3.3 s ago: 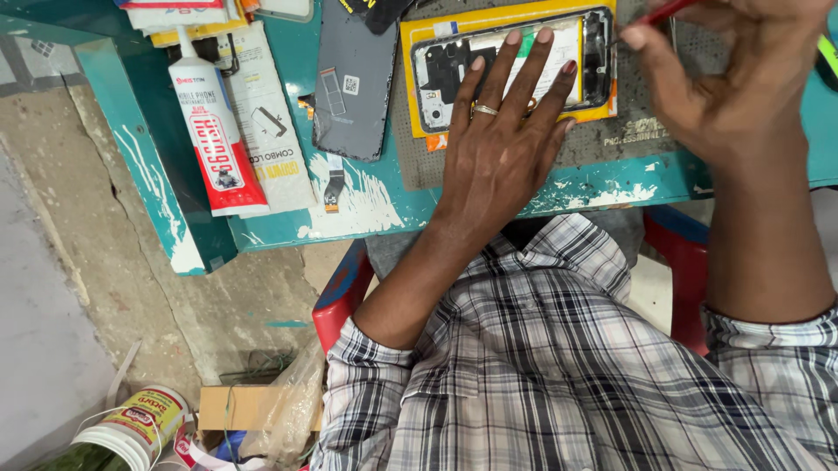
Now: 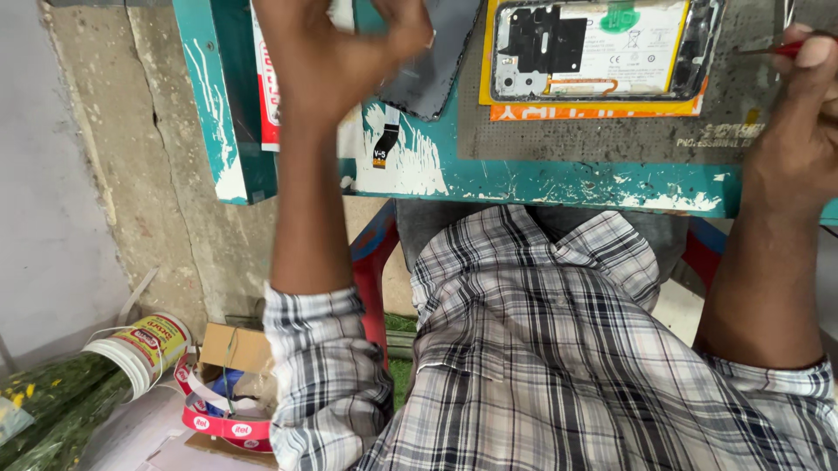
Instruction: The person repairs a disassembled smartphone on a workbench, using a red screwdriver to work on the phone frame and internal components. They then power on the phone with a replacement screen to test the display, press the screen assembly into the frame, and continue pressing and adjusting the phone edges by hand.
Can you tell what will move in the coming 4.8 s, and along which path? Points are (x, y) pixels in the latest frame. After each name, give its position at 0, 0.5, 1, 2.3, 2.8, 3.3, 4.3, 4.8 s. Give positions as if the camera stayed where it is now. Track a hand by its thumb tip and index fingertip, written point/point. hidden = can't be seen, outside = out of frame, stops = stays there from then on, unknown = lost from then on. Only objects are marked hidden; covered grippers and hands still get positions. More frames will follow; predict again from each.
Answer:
red screwdriver: (794, 50) (703, 207) (686, 189) (548, 81) (534, 86) (532, 74) (527, 74) (527, 83)
left hand: (420, 2)/(397, 7) (535, 202)/(507, 175) (541, 204)/(514, 179) (515, 120)/(476, 84) (521, 127)/(470, 80) (426, 124)/(387, 104) unknown
right hand: (817, 60)/(782, 44) (626, 194)/(648, 194) (609, 200)/(690, 189) (534, 100)/(558, 66) (537, 104)/(541, 74) (529, 106)/(543, 64) (524, 99)/(531, 61) (528, 97)/(539, 57)

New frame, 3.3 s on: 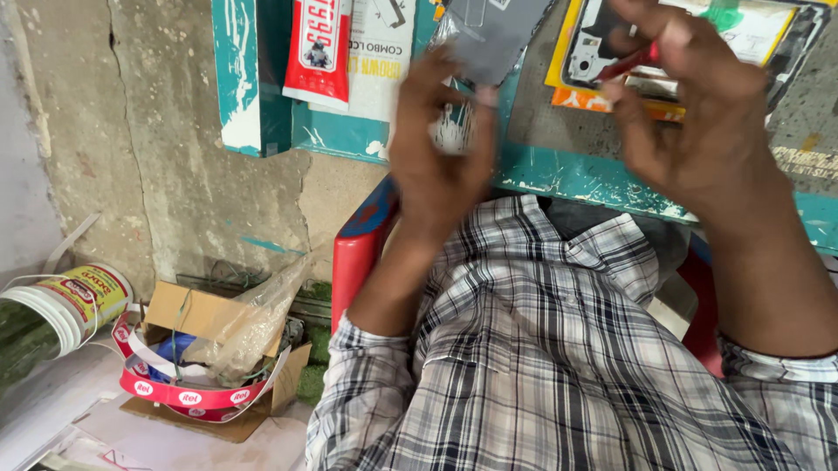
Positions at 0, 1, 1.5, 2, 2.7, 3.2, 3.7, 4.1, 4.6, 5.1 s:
red screwdriver: (631, 62) (623, 61) (622, 71) (622, 69) (752, 181) (769, 179) (770, 132) (764, 128) (762, 115) (681, 36)
right hand: (605, 96)/(669, 52) (600, 87)/(648, 46) (608, 87)/(660, 44) (617, 79)/(679, 43) (704, 182)/outside (706, 167)/outside (658, 128)/outside (653, 133)/outside (658, 134)/outside (635, 57)/(752, 28)

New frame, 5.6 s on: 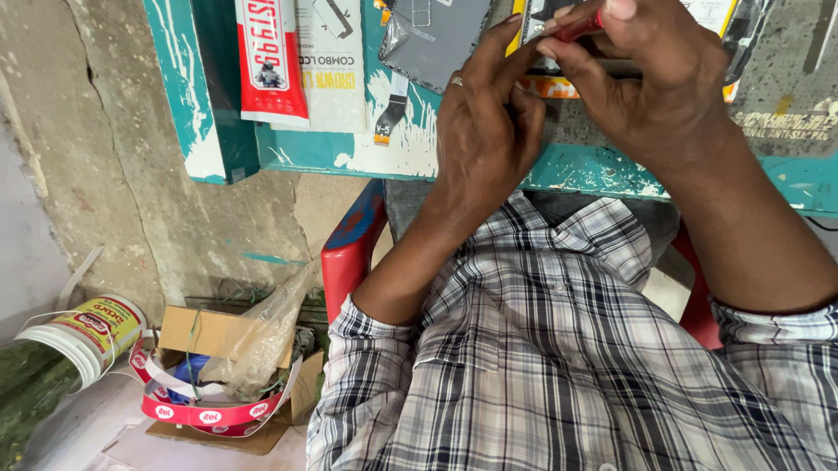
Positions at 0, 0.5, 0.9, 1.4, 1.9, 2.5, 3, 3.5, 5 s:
red screwdriver: (580, 27) (589, 4) (604, 11) (588, 32) hidden hidden hidden outside outside
smartphone with replacement screen: (635, 26) (635, 26) (635, 26) (635, 26) (635, 26) (635, 26) (635, 26) (635, 26) outside
left hand: (524, 80)/(499, 36) (563, 126)/(562, 92) (589, 152)/(600, 109) (594, 151)/(598, 109) (596, 153)/(598, 110) (598, 156)/(590, 110) (627, 148)/(619, 81) (698, 192)/outside (686, 99)/outside
right hand: (561, 49)/(615, 18) (566, 48)/outside (554, 48)/outside (570, 65)/(609, 19) (560, 64)/(605, 16) (568, 75)/(597, 33) outside (834, 54)/outside outside

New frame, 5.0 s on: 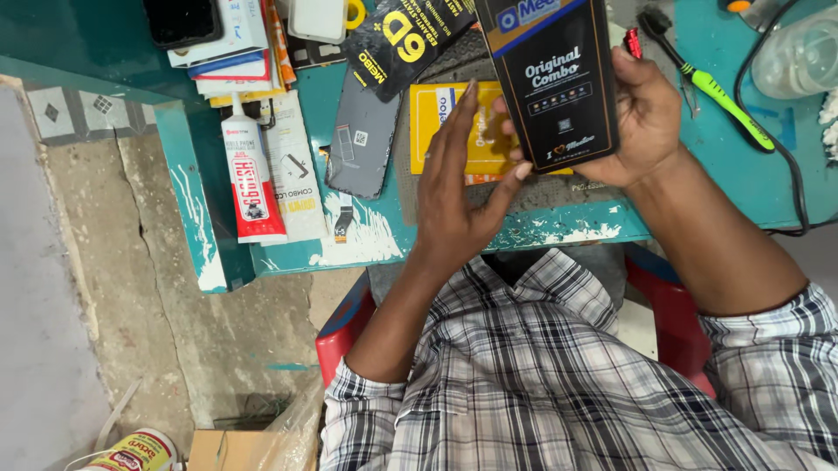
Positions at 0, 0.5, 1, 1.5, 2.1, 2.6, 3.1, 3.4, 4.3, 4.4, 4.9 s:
smartphone with replacement screen: (553, 72) (551, 78) (559, 78) (553, 87) (554, 93) (544, 92) (507, 98) (508, 105) (519, 118) (518, 121) (523, 125)
left hand: (522, 167)/(470, 96) (546, 168)/(494, 93) (571, 228)/(552, 142) (475, 106)/(397, 41) (549, 162)/(508, 93) (507, 150)/(503, 108) (446, 105)/(503, 77) (451, 112)/(507, 83) (458, 117)/(537, 101) (457, 117)/(536, 102) (461, 126)/(524, 114)
right hand: (626, 46)/(527, 70) (624, 46)/(535, 79) (632, 44)/(546, 50) (627, 47)/(529, 48) (626, 54)/(522, 73) (616, 55)/(516, 71) (596, 79)/(530, 104) (588, 96)/(548, 93) (528, 197)/(587, 92) (519, 218)/(584, 101) (513, 211)/(550, 112)

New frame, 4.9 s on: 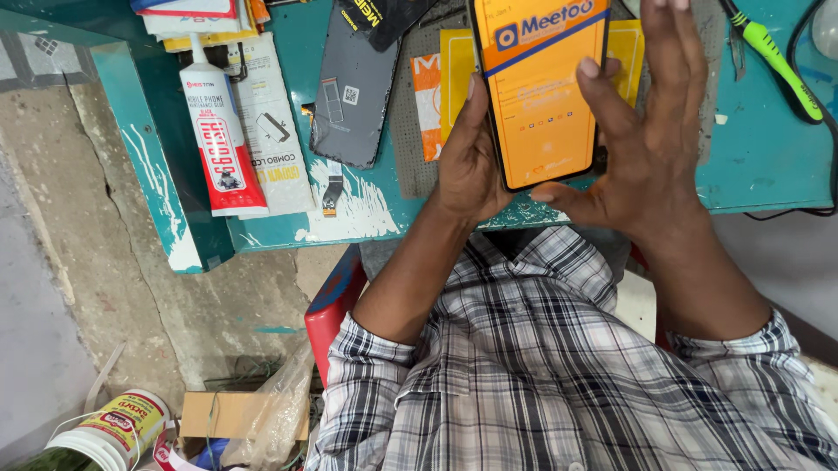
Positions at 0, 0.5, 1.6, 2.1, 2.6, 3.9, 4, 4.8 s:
left hand: (470, 83)/(543, 70) (456, 74)/(555, 48) (459, 76)/(550, 51) (460, 83)/(524, 77) (464, 83)/(530, 72) (462, 75)/(547, 64) stops
right hand: (529, 187)/(584, 72) (572, 234)/(591, 156) (564, 200)/(607, 93) (539, 184)/(581, 74) (504, 234)/(499, 146) (549, 205)/(561, 128) (544, 188)/(588, 89) (624, 80)/(633, 33)

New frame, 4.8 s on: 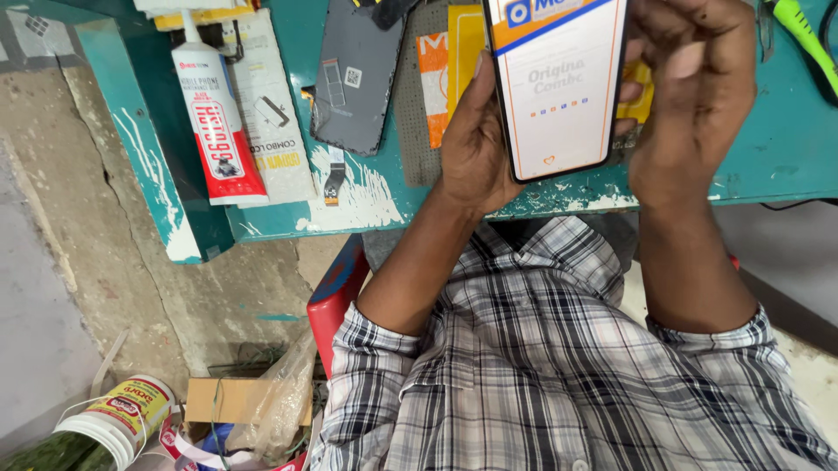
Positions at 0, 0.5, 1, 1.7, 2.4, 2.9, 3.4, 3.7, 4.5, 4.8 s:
smartphone with replacement screen: (555, 76) (550, 74) (545, 72) (544, 72) (535, 72) stops
left hand: (476, 60)/(567, 48) (471, 56)/(572, 36) (466, 60)/(549, 45) (465, 55)/(565, 21) (458, 52)/(557, 11) (453, 54)/(548, 11) (456, 60)/(529, 47) (456, 62)/(527, 50) (457, 53)/(553, 14) (456, 50)/(551, 30)
right hand: (649, 67)/(661, 15) (567, 146)/(651, 27) (529, 166)/(536, 100) (546, 166)/(572, 93) (532, 184)/(564, 108) (546, 182)/(592, 95) (558, 135)/(588, 50) (557, 132)/(587, 42) (558, 151)/(653, 44) (558, 150)/(652, 37)

